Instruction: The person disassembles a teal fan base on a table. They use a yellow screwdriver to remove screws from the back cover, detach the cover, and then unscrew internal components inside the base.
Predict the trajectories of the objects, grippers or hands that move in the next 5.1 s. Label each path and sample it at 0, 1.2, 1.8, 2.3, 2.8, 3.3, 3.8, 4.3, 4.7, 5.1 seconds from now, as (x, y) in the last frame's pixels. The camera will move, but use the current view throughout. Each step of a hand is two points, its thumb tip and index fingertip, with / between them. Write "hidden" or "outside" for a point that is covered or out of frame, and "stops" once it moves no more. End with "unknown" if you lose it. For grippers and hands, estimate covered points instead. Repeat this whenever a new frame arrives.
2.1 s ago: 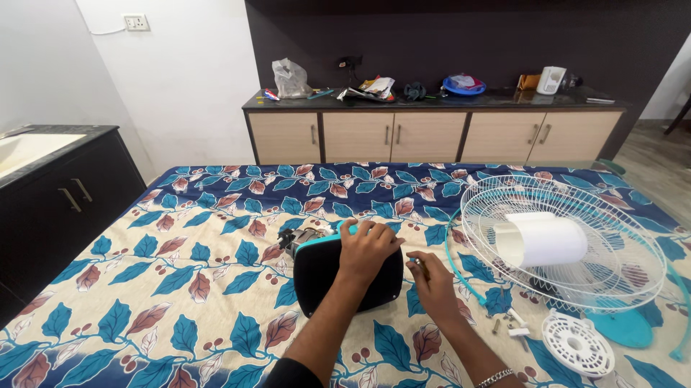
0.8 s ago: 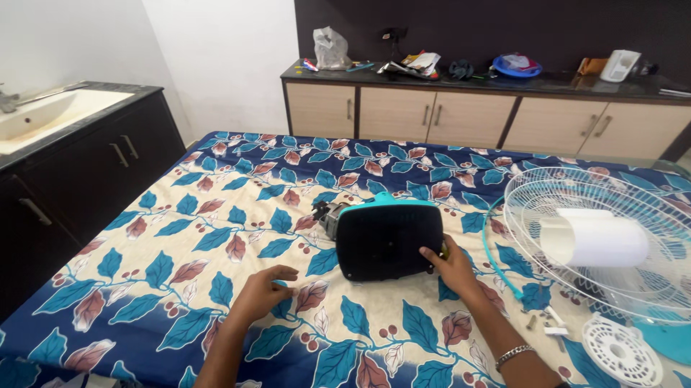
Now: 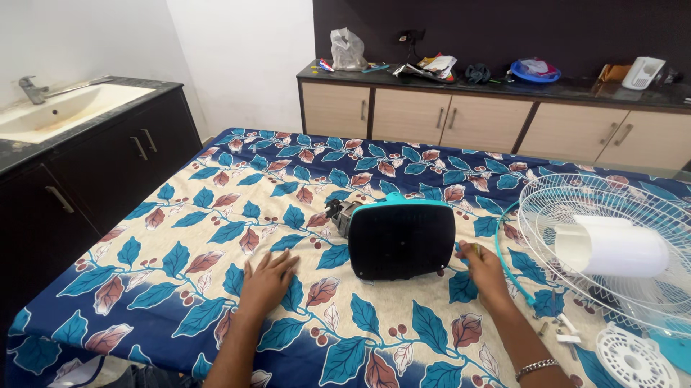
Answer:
yellow screwdriver: (473, 249) (434, 275) (414, 292) (410, 289) (408, 288) (406, 291) (399, 276) (387, 279) stops
black base cover: (402, 241) (403, 240) (421, 232) (410, 224) (414, 228) (417, 235) stops
left hand: (294, 271)/(297, 259) (353, 257)/(340, 241) (385, 252)/(386, 247) (373, 247)/(378, 245) (377, 249)/(379, 247) (381, 254)/(379, 248) (381, 256)/(377, 250) (386, 282)/(382, 261) (382, 277)/(382, 271) (377, 276)/(380, 271)
right hand: (463, 242)/(459, 252) (441, 265)/(433, 264) (407, 295)/(416, 290) (403, 293)/(411, 288) (400, 290)/(407, 288) (400, 290)/(402, 296) (407, 290)/(400, 272) (397, 293)/(398, 287) (390, 295)/(389, 281) (389, 305)/(379, 300)

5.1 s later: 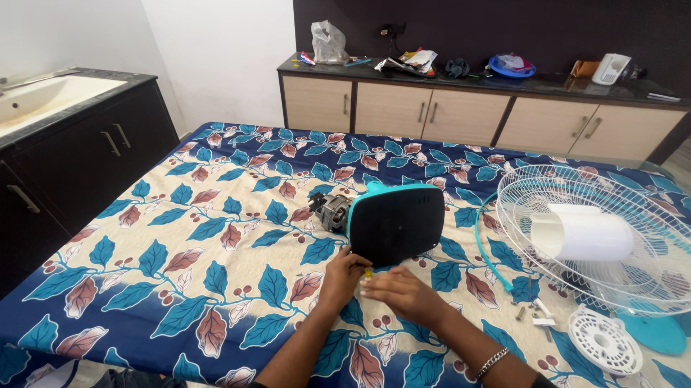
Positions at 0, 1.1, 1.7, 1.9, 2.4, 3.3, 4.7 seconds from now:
yellow screwdriver: (368, 274) (373, 268) (371, 272) (371, 276) (374, 273) (372, 276) (448, 242)
right hand: (375, 297)/(364, 292) (385, 290)/(376, 276) (381, 295)/(377, 281) (378, 300)/(372, 286) (383, 292)/(374, 282) (377, 297)/(372, 287) (433, 239)/(438, 231)

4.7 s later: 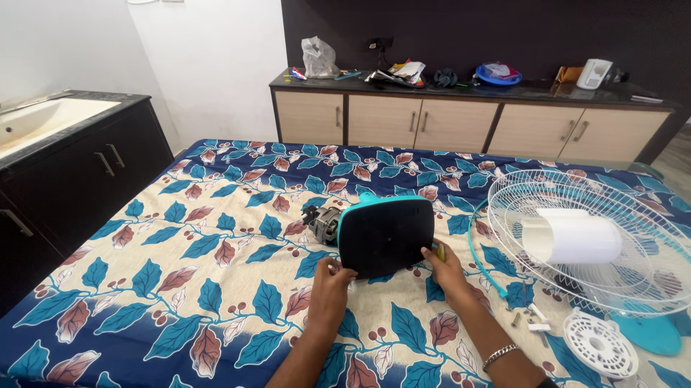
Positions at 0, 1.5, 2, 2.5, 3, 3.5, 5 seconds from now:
yellow screwdriver: (441, 251) (427, 257) (426, 258) (428, 258) (429, 256) (448, 264) (431, 284)
black base cover: (387, 238) (371, 239) stops
small metal screw: (354, 277) hidden hidden hidden hidden hidden (295, 294)
left hand: (350, 280)/(353, 273) (336, 269)/(329, 281) (332, 273)/(325, 282) (287, 285)/(279, 289) (283, 286)/(276, 282) (357, 272)/(342, 249) (399, 250)/(403, 203)
right hand: (425, 249)/(430, 241) (412, 258)/(414, 258) (411, 259)/(417, 250) (413, 259)/(413, 257) (416, 258)/(417, 255) (462, 239)/(449, 249) (423, 285)/(429, 281)

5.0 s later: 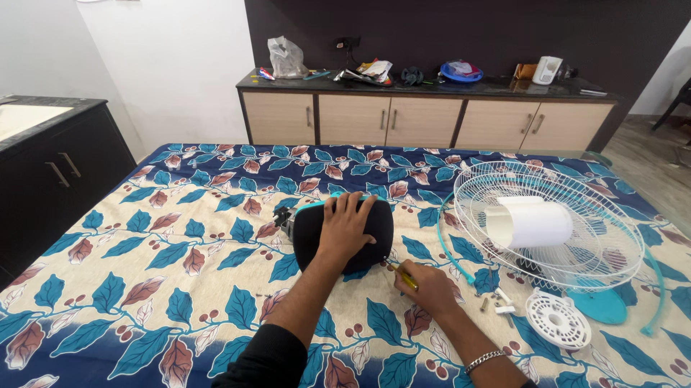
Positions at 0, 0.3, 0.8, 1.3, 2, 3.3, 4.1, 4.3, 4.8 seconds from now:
yellow screwdriver: (404, 276) (403, 274) (398, 277) (396, 281) (394, 274) (394, 281) (396, 267) (398, 274) (396, 256)
left hand: (372, 244)/(372, 198) (373, 243)/(372, 197) (381, 222)/(362, 199) (382, 225)/(359, 204) stops
right hand: (396, 277)/(402, 273) (396, 276)/(401, 270) (402, 270)/(389, 269) (396, 272)/(389, 274) (399, 269)/(393, 274) (393, 270)/(382, 275) (395, 271)/(391, 261) (397, 271)/(392, 263) (385, 263)/(391, 261)

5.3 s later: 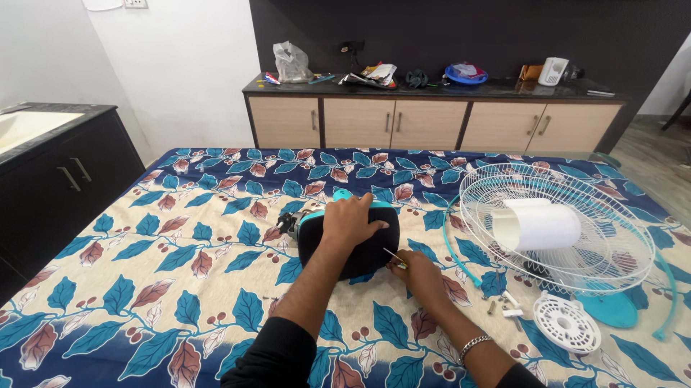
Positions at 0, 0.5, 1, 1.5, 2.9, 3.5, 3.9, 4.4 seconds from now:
yellow screwdriver: (396, 259) (396, 260) (405, 264) (415, 259) (416, 252) (412, 254) (412, 256) (407, 258)
left hand: (387, 228)/(363, 207) (389, 227)/(365, 205) (386, 227)/(369, 198) (393, 268)/(398, 259) (386, 262)/(388, 254) (391, 261)/(388, 249) (391, 251)/(388, 246) (329, 242)/(324, 241)
right hand: (390, 268)/(393, 262) (392, 269)/(395, 260) (398, 270)/(400, 263) (406, 258)/(398, 252) (407, 255)/(403, 239) (405, 255)/(401, 252) (405, 257)/(402, 255) (401, 262)/(399, 259)

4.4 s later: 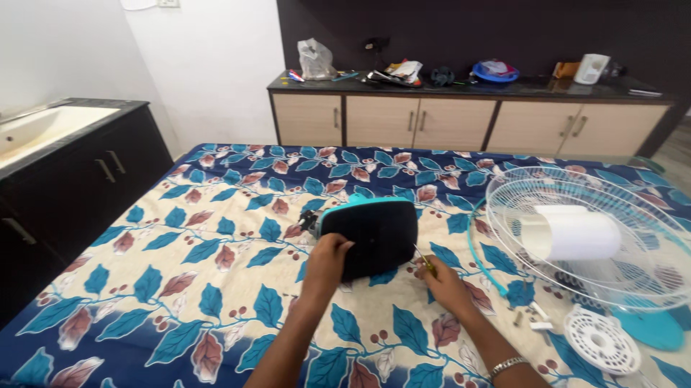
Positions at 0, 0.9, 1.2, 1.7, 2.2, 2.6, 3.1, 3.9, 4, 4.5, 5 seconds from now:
yellow screwdriver: (428, 264) (426, 263) (432, 266) (426, 252) (437, 254) (436, 254) (441, 255) (439, 286) (438, 286) (438, 279) (436, 278)
black base cover: (369, 240) (369, 240) (369, 240) (372, 240) (379, 239) (377, 240) (377, 246) (379, 317) (382, 320) stops
teal fan base with motor: (362, 221) (362, 221) (362, 221) (365, 221) (371, 222) (371, 222) (370, 234) stops
left hand: (348, 244)/(344, 244) (294, 295)/(292, 284) (294, 290)/(291, 283) (336, 262)/(322, 247) (343, 257)/(331, 252) (340, 256)/(326, 257) (341, 263)/(329, 265) (318, 313)/(324, 306) (307, 306)/(315, 295) (273, 303)/(266, 282) (287, 296)/(289, 285)
right hand: (421, 268)/(419, 264) (418, 268)/(416, 267) (424, 268)/(423, 269) (422, 252)/(420, 240) (424, 250)/(422, 241) (416, 253)/(421, 249) (419, 254)/(425, 251) (431, 297)/(426, 294) (432, 297)/(426, 294) (424, 283)/(421, 278) (422, 282)/(420, 278)

